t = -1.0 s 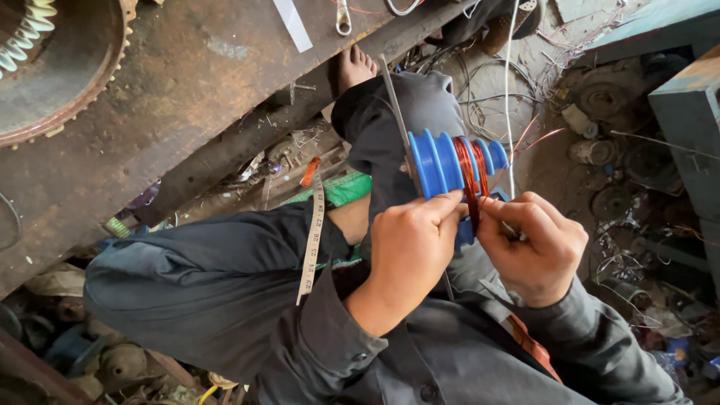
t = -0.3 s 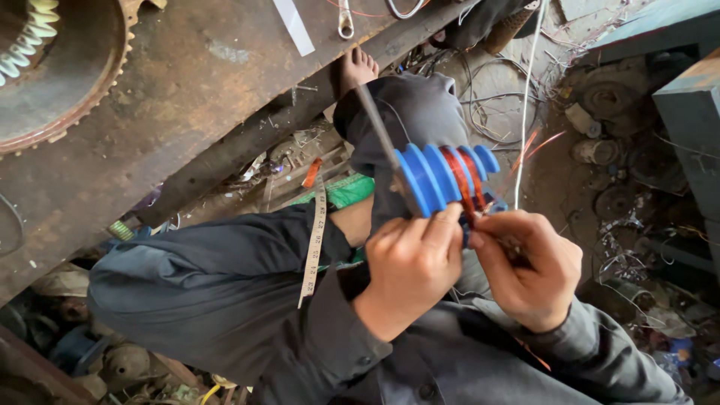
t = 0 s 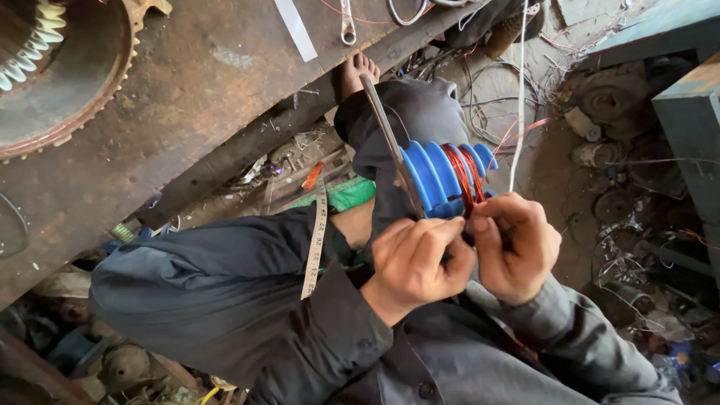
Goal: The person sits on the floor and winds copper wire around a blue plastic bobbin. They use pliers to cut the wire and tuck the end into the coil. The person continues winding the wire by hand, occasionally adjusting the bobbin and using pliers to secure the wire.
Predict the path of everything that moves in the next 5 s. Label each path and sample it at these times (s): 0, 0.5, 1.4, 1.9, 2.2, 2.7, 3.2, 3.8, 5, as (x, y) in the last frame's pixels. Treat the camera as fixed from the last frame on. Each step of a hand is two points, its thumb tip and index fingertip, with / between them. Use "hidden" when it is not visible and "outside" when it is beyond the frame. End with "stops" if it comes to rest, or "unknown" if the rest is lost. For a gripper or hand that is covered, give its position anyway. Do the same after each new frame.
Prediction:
blue stepped bobbin with copper coils and metal bar: (443, 183) (435, 191) (443, 197) (438, 196) (434, 192) (426, 197) (422, 196) (420, 197) (442, 213)
short pale tie string: (478, 220) (475, 222) (474, 212) (471, 212) (468, 207) (459, 219) (454, 220) (446, 243) (465, 243)
left hand: (455, 223)/(455, 213) (437, 224)/(430, 215) (452, 233)/(451, 218) (450, 231)/(456, 224) (448, 228)/(453, 223) (438, 239)/(438, 234) (432, 246)/(430, 242) (445, 256)/(430, 252) (462, 241)/(461, 242)
right hand: (480, 213)/(487, 204) (469, 220)/(473, 198) (489, 223)/(487, 196) (486, 223)/(481, 195) (481, 217)/(476, 191) (470, 226)/(467, 202) (463, 224)/(464, 202) (444, 247)/(439, 233) (478, 243)/(475, 234)

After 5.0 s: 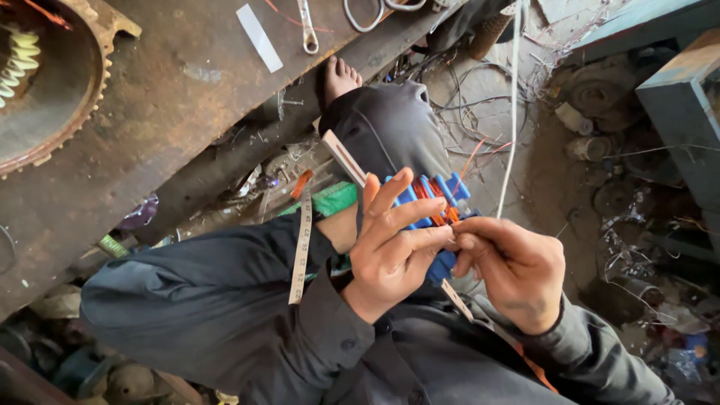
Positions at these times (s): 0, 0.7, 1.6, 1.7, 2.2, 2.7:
blue stepped bobbin with copper coils and metal bar: (428, 206) (425, 208) (415, 219) (415, 213) (424, 209) (407, 204)
short pale tie string: (452, 234) (451, 236) (444, 260) (437, 236) (474, 247) (430, 233)
left hand: (448, 233)/(446, 234) (440, 241)/(429, 255) (429, 252)/(430, 252) (433, 248)/(432, 246) (467, 269)/(459, 247) (423, 250)/(419, 247)
right hand: (466, 234)/(462, 225) (460, 250)/(461, 239) (450, 297)/(452, 291) (462, 277)/(466, 264) (473, 244)/(472, 231) (444, 203)/(467, 216)

